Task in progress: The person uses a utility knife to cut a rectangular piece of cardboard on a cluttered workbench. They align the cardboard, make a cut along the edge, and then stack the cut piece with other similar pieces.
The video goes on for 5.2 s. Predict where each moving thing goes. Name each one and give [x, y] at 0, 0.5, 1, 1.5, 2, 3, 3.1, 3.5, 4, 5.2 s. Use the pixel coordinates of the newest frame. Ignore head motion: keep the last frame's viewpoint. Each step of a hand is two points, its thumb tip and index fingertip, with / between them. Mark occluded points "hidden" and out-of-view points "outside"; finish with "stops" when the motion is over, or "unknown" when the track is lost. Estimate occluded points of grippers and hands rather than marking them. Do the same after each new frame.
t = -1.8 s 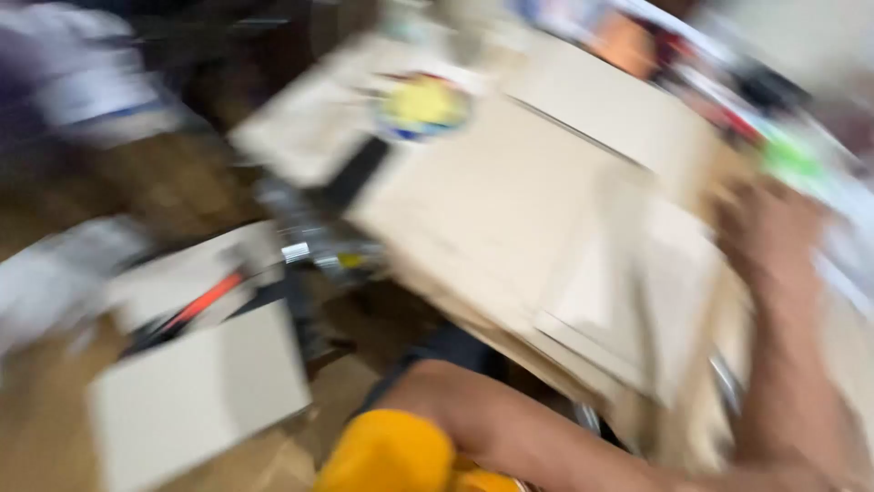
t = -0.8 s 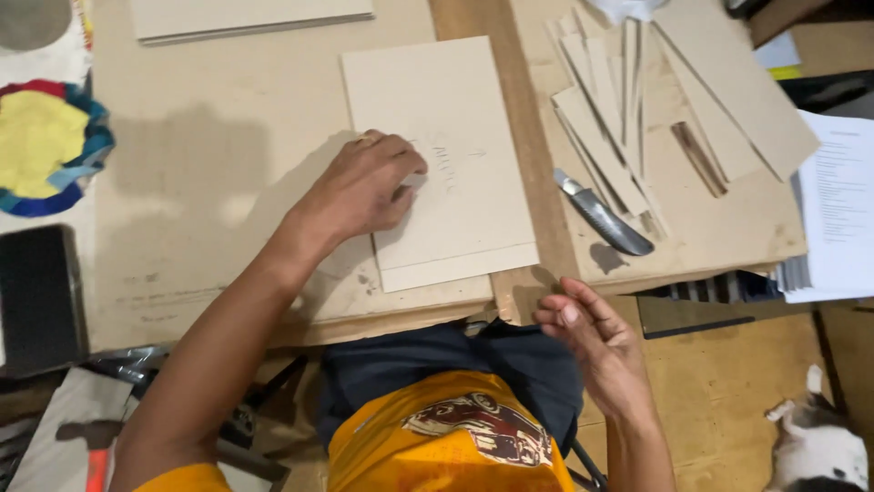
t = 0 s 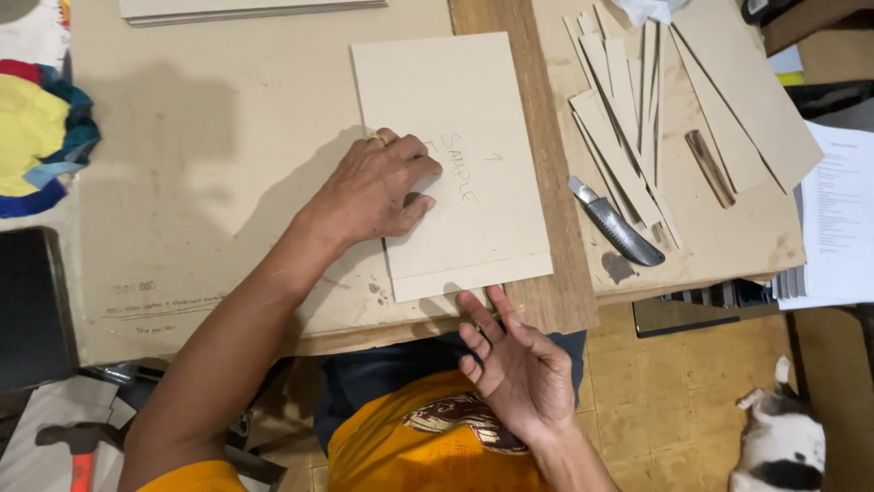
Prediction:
cardboard sheets marked SAMPLE E-4: [451, 167] [470, 160] [548, 99] [393, 83] [440, 77] [459, 54] [450, 50] [373, 98] [372, 102] [442, 127]
left hand: [425, 203]/[435, 176] [430, 175]/[441, 160] [483, 120]/outside [275, 218]/[234, 153] [292, 211]/[257, 178] [315, 206]/[288, 174] [318, 209]/[290, 180] [278, 161]/[212, 100] [284, 172]/[221, 109] [316, 169]/[264, 110]
right hand: [508, 322]/[491, 293] [512, 266]/[511, 263] [598, 212]/[606, 227] [559, 161]/outside [463, 180]/[466, 128] [420, 195]/[420, 211] [414, 202]/[425, 218] [414, 217]/[417, 181] [449, 157]/[449, 110] [468, 145]/[475, 138]

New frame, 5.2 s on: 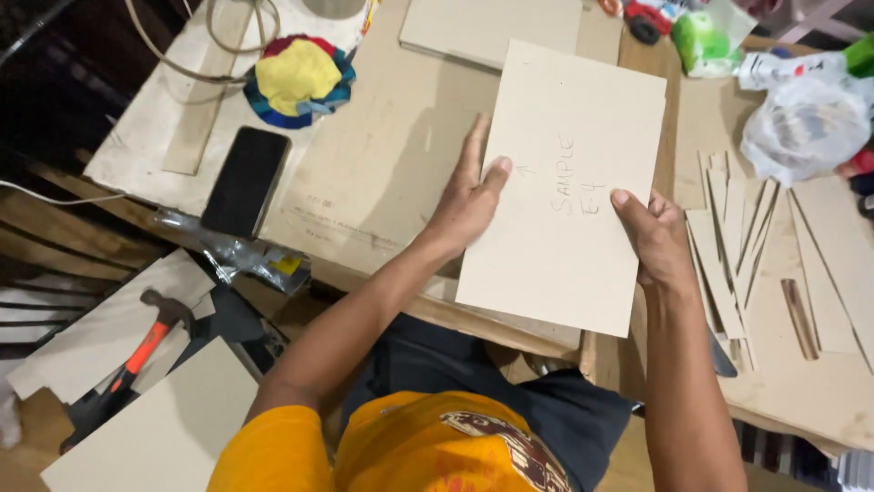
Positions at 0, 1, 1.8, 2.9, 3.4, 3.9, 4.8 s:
cardboard sheets marked SAMPLE E-4: [567, 189] [608, 108] [558, 159] [515, 257] [521, 258] [565, 195] [594, 170]
left hand: [506, 159]/[484, 113] [490, 158]/[478, 119] [489, 180]/[447, 115] [465, 267]/[422, 205] [466, 273]/[423, 209] [513, 188]/[477, 123] [538, 167]/[506, 100]
right hand: [611, 190]/[613, 191] [617, 194]/[613, 195] [601, 226]/[608, 247] [571, 288]/[563, 281] [582, 294]/[582, 261] [623, 193]/[624, 199] [656, 188]/[641, 166]

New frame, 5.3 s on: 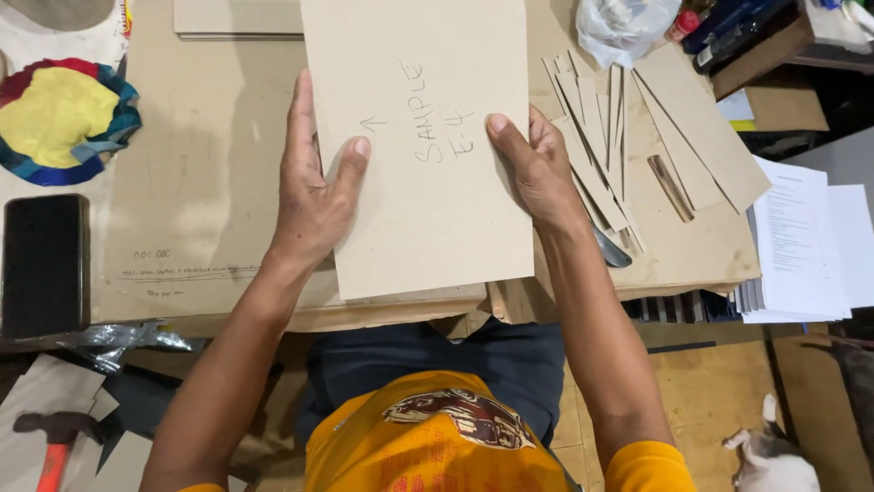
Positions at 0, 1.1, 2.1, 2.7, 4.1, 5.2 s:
cardboard sheets marked SAMPLE E-4: [423, 130] [403, 209] [426, 201] [435, 208] [418, 192] [427, 190]
black and gray utility knife: [610, 249] [610, 249] [610, 249] [610, 249] [610, 249] [576, 214]
left hand: [364, 140]/[302, 77] [369, 173]/[370, 155] [421, 151]/[423, 130] [420, 150]/[428, 125] [303, 145]/[288, 112] [495, 225]/[477, 147]
right hand: [493, 120]/[484, 102] [432, 248]/[445, 251] [432, 317]/[416, 299] [436, 219]/[443, 180] [440, 218]/[440, 174] [575, 241]/[583, 213]

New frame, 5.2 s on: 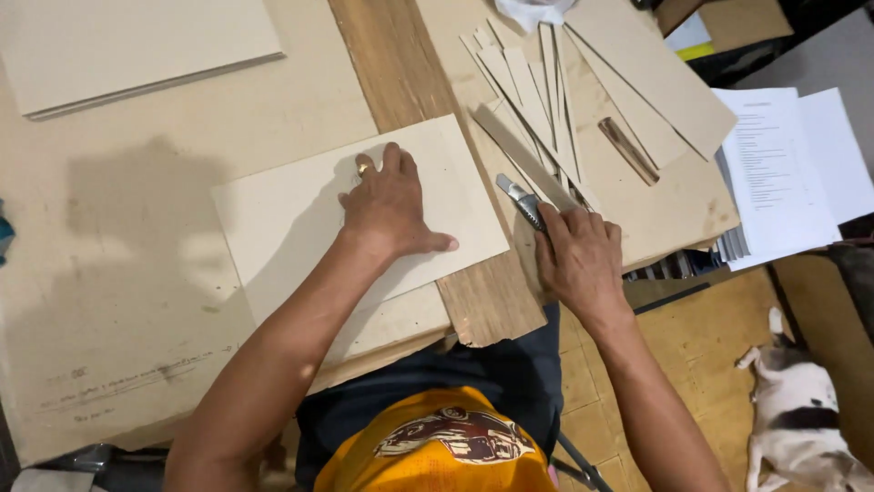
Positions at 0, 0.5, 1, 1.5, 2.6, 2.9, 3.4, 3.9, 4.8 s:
black and gray utility knife: [533, 210] [553, 229] [478, 172] [459, 159] [493, 250] [499, 283] [538, 273] [458, 151] [460, 168]
left hand: [444, 249]/[406, 164] [455, 258]/[415, 153] [447, 253]/[421, 158] [446, 255]/[421, 159] [463, 261]/[425, 146] [461, 263]/[421, 148] [462, 258]/[424, 143] [450, 261]/[423, 157] [454, 264]/[424, 160]
right hand: [539, 236]/[542, 204] [548, 242]/[555, 202] [477, 189]/[481, 159] [464, 173]/[462, 145] [502, 286]/[497, 240] [512, 331]/[511, 280] [540, 303]/[542, 259] [463, 176]/[460, 146] [468, 187]/[459, 159]

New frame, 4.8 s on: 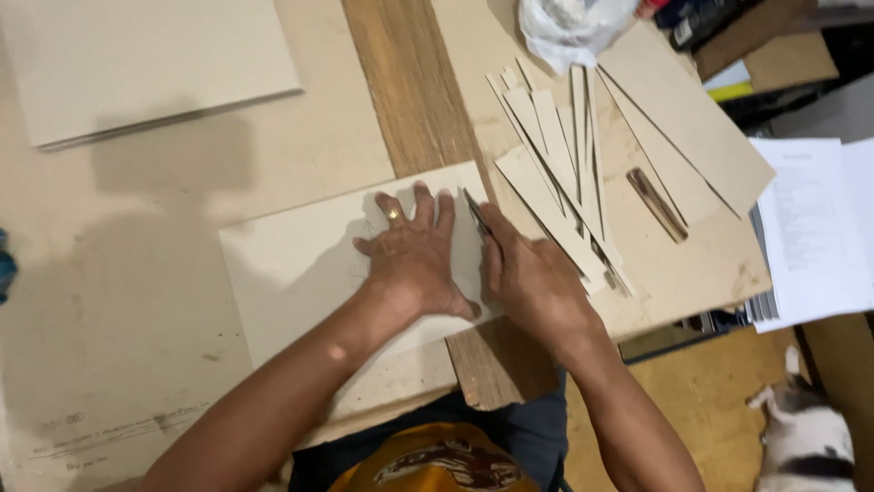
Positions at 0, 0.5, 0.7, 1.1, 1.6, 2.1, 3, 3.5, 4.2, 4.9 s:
black and gray utility knife: [481, 221] [518, 341] [523, 351] [519, 254] [479, 202] [478, 208] [540, 313] [502, 227] [475, 201] [522, 347]
right hand: [488, 246]/[480, 210] [529, 395]/[529, 338] [535, 402]/[535, 346] [523, 281]/[526, 236] [484, 229]/[480, 192] [482, 228]/[478, 193] [547, 357]/[550, 307] [508, 260]/[507, 219] [479, 225]/[474, 188] [533, 392]/[536, 338]

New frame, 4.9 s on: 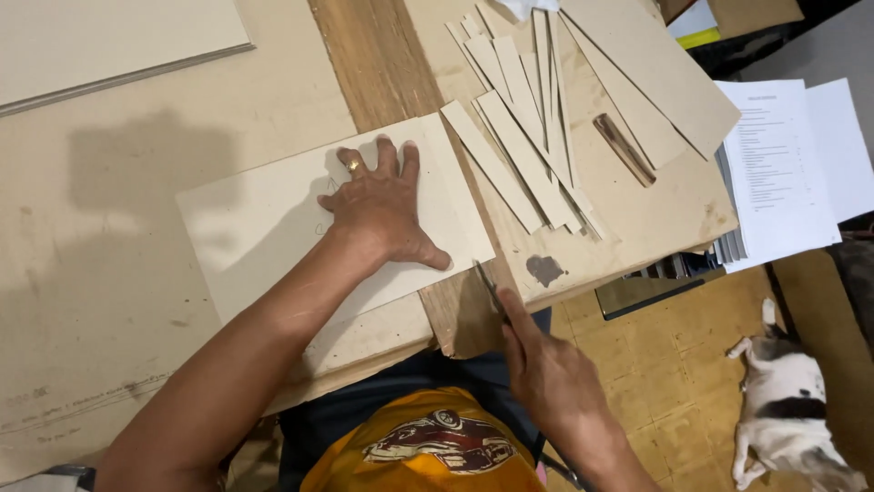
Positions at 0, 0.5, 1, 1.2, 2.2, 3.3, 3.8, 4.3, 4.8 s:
black and gray utility knife: [493, 294] [490, 198] [436, 148] [432, 145] [518, 302] [432, 143] [487, 281] [521, 291] [471, 193]
right hand: [504, 336]/[506, 285] [499, 245]/[498, 197] [445, 176]/[439, 140] [440, 168]/[434, 136] [525, 336]/[522, 281] [440, 164]/[432, 134] [495, 323]/[495, 272] [525, 327]/[518, 274] [483, 229]/[480, 187]

